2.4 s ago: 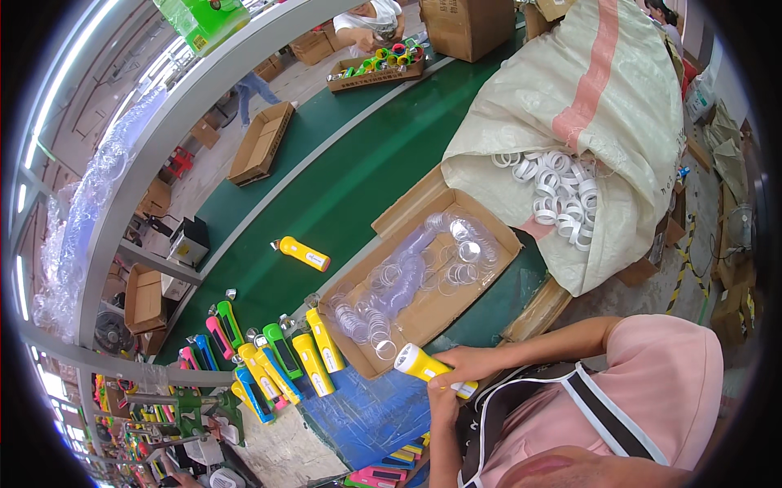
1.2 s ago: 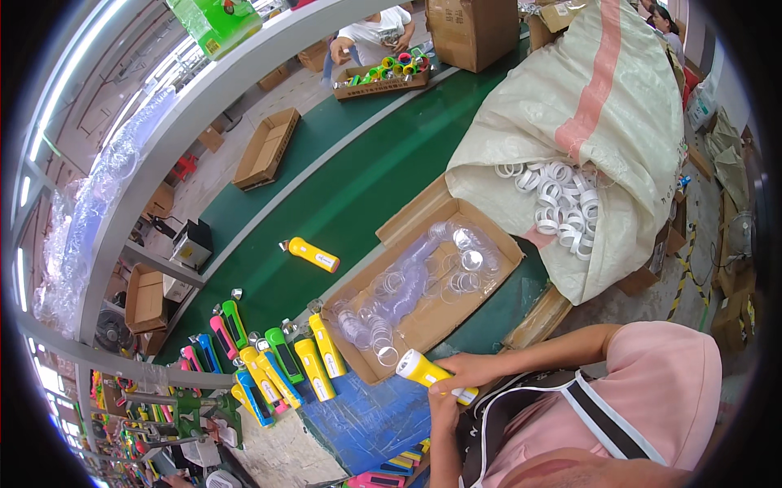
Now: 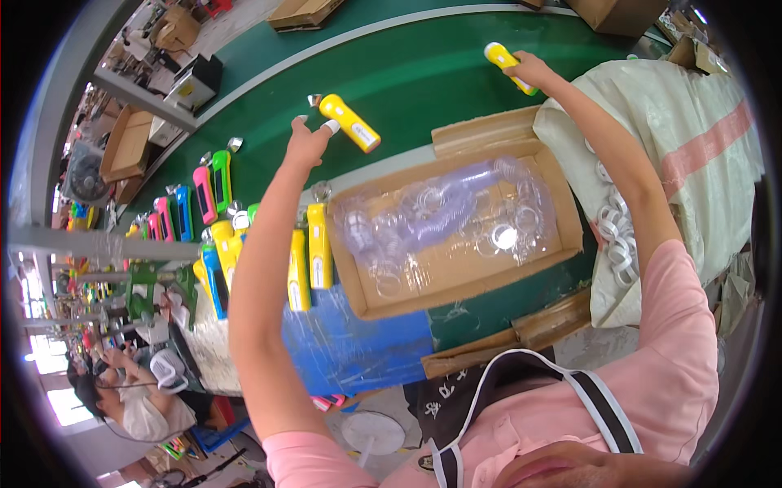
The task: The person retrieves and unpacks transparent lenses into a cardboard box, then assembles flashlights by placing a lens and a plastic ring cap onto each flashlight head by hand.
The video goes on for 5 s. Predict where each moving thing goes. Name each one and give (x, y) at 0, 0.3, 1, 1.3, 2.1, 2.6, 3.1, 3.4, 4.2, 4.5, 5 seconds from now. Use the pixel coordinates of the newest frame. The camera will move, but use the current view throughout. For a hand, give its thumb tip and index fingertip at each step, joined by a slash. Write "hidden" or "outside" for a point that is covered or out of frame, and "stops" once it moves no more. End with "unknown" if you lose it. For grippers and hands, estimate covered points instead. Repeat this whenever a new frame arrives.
yellow and green flashlight: (511, 68) (644, 94) (644, 94) (644, 94) (644, 94) (644, 94) (644, 94) (644, 94) (644, 94) (644, 94) (597, 68)
yellow and pink flashlight: (349, 123) (372, 110) (517, 409) (490, 426) (482, 375) (506, 359) (511, 352) (522, 353) (282, 383) (103, 437) (493, 467)
white plastic ring cap: hidden hidden hidden hidden hidden hidden hidden hidden hidden (582, 159) (549, 49)
clear round lens: hidden hidden hidden hidden hidden hidden (483, 305) (496, 333) hidden hidden hidden
left hand: (329, 125)/(306, 123) (348, 111)/(314, 103) (433, 338)/(398, 295) (444, 355)/(391, 314) (447, 335)/(424, 309) (461, 322)/(450, 311) (479, 323)/(461, 302) (498, 330)/(485, 306) (204, 324)/(211, 304) (80, 434)/(73, 410) (380, 356)/(401, 352)
right hand: (504, 71)/(510, 53) (483, 78)/(485, 49) (403, 280)/(405, 266) (426, 318)/(426, 318) (467, 320)/(463, 309) (488, 235)/(489, 221) (498, 301)/(484, 293) (503, 334)/(495, 312) (577, 152)/(578, 152) (578, 165)/(580, 160) (542, 40)/(544, 53)

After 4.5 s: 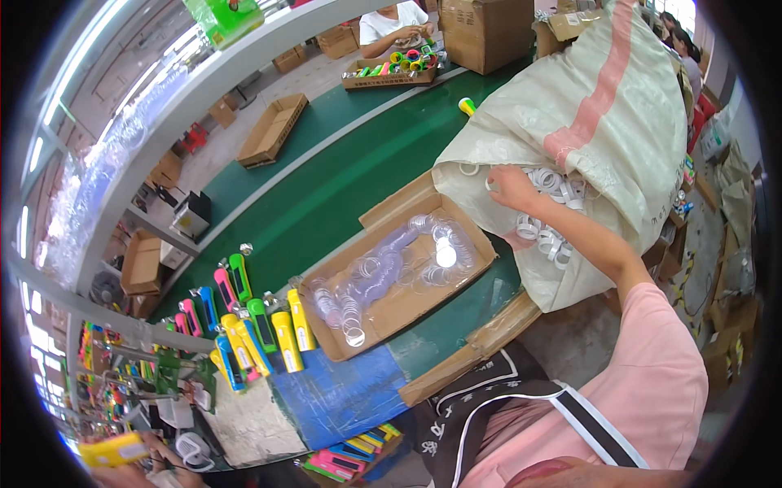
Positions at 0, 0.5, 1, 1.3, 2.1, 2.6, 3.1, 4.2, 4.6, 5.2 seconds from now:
yellow and pink flashlight: (115, 450) (402, 403) (435, 396) (439, 391) (461, 396) (465, 398) (464, 398) (392, 305) (370, 198) (410, 145)
green and yellow flashlight: (241, 278) (241, 278) (241, 278) (241, 278) (241, 278) (241, 278) (241, 278) (241, 278) (241, 278) (263, 237)
white plastic ring cap: (492, 184) (432, 113) (409, 361) (417, 358) (443, 370) (449, 371) (444, 370) (366, 288) (342, 168) (451, 119)
left hand: (91, 444)/(90, 426) (352, 378)/(370, 374) (402, 371)/(422, 366) (407, 367)/(423, 358) (463, 384)/(443, 368) (468, 384)/(448, 373) (467, 385)/(446, 371) (433, 312)/(416, 301) (343, 271)/(325, 257) (277, 228)/(258, 218)
right hand: (490, 190)/(492, 185) (422, 108)/(430, 117) (418, 375)/(409, 368) (428, 375)/(419, 364) (443, 378)/(450, 370) (453, 372)/(458, 366) (445, 380)/(459, 359) (363, 291)/(361, 284) (351, 185)/(354, 173) (309, 184)/(314, 183)

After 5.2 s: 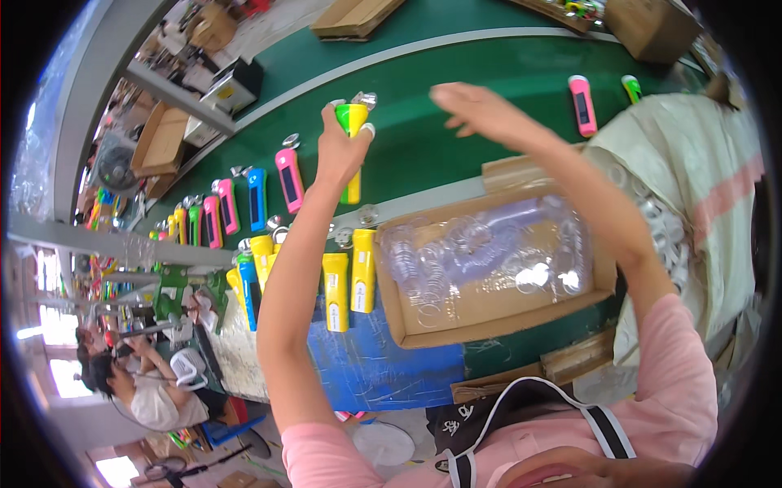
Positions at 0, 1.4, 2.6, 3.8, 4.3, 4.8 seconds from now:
green and yellow flashlight: (353, 149) (481, 351) (498, 359) (517, 397) stops
left hand: (368, 133)/(341, 110) (495, 348)/(483, 326) (513, 357)/(500, 335) (521, 397)/(512, 373) stops
right hand: (444, 93)/(440, 90) (520, 215)/(515, 197) (601, 215)/(598, 205) (519, 381)/(523, 376) (520, 381)/(527, 375) (514, 387)/(529, 371)

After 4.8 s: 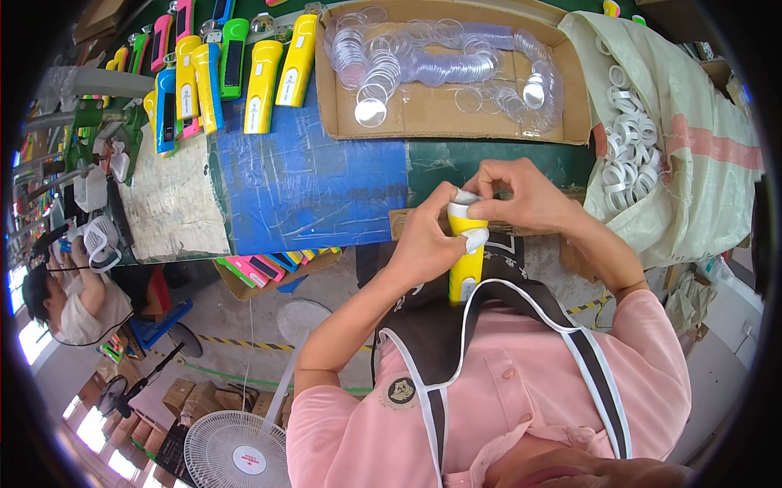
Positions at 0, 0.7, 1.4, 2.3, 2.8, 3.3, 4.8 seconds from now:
green and yellow flashlight: (467, 253) (440, 197) (456, 40) (618, 11) stops
pink and yellow flashlight: outside outside outside outside (437, 154) (448, 150) (469, 249)
white plastic ring cap: (464, 206) (458, 196) outside (617, 4) stops
left hand: (479, 238)/(470, 208) (493, 224)/(435, 125) (464, 64)/(436, 34) outside (459, 156)/(438, 130) (465, 155)/(443, 123) (489, 239)/(479, 204)
right hand: (476, 217)/(493, 202) (474, 239)/(487, 136) outside outside (470, 64)/(464, 47) (477, 120)/(463, 103) (493, 219)/(493, 213)

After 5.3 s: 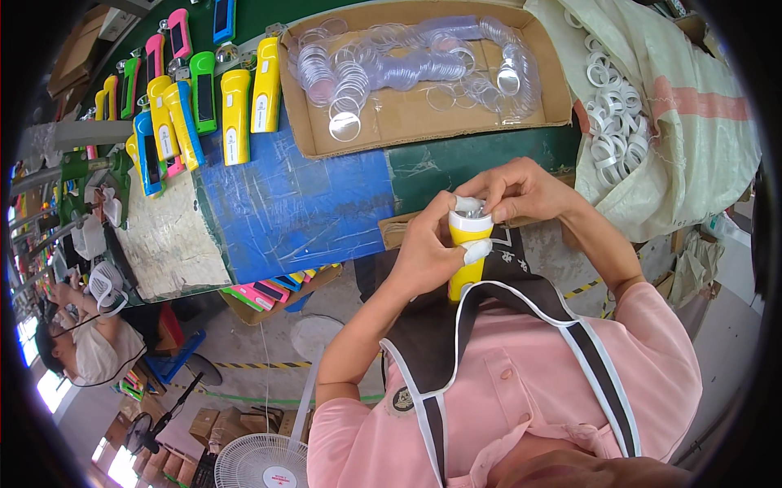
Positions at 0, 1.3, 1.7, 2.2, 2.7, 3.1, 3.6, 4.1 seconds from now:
pink and yellow flashlight: (468, 254) (455, 149) outside outside stops
blue and green flashlight: (224, 20) (224, 20) (224, 20) outside (381, 111) (418, 170) (427, 173) (450, 179)
white plastic ring cap: (470, 218) (471, 99) outside outside stops
left hand: (486, 246)/(473, 214) (484, 206)/(470, 175) (389, 3)/outside outside (434, 134)/(369, 43) (443, 166)/(420, 135) (446, 170)/(425, 140) (471, 179)/(463, 154)
right hand: (495, 219)/(490, 214) (477, 120)/(449, 89) outside outside (429, 92)/(419, 56) (462, 142)/(439, 122) (461, 122)/(447, 112) (584, 81)/(587, 79)

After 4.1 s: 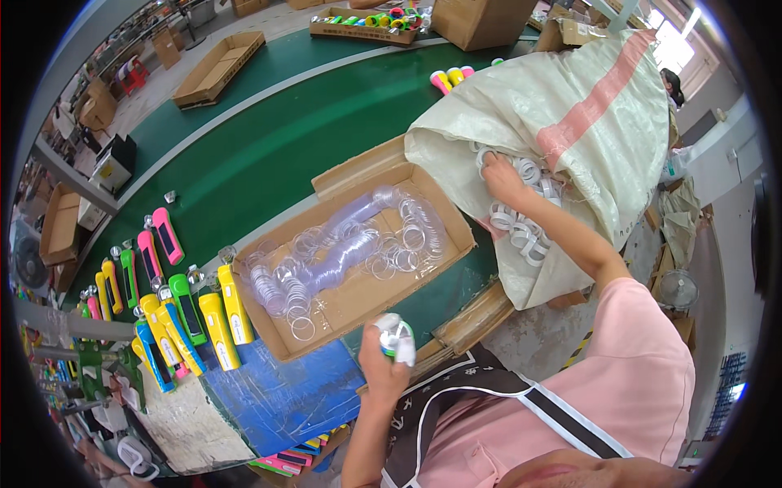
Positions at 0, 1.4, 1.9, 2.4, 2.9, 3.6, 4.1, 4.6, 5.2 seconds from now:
blue and green flashlight: (393, 340) (433, 383) (429, 386) (403, 360) (391, 312) (403, 89) (451, 76) stops
pink and green flashlight: (167, 235) (167, 235) (167, 235) (167, 235) (167, 235) (183, 226) (245, 201) (355, 356) (373, 360)
white plastic ring cap: (485, 159) (422, 353) (418, 356) (395, 360) (388, 271) (391, 77) (447, 71) stops
left hand: (409, 333)/(395, 318) (437, 369)/(419, 351) (435, 373)/(420, 354) (434, 355)/(410, 330) (419, 320)/(409, 306) (198, 219)/(166, 206) (258, 191)/(238, 166) (364, 352)/(314, 317) (367, 344)/(356, 333)
right hand: (488, 178)/(489, 173) (431, 353)/(432, 348) (428, 363)/(433, 352) (408, 387)/(377, 342) (360, 281)/(342, 261) (391, 96)/(400, 68) (273, 156)/(267, 135) (367, 345)/(348, 339) (303, 281)/(312, 259)

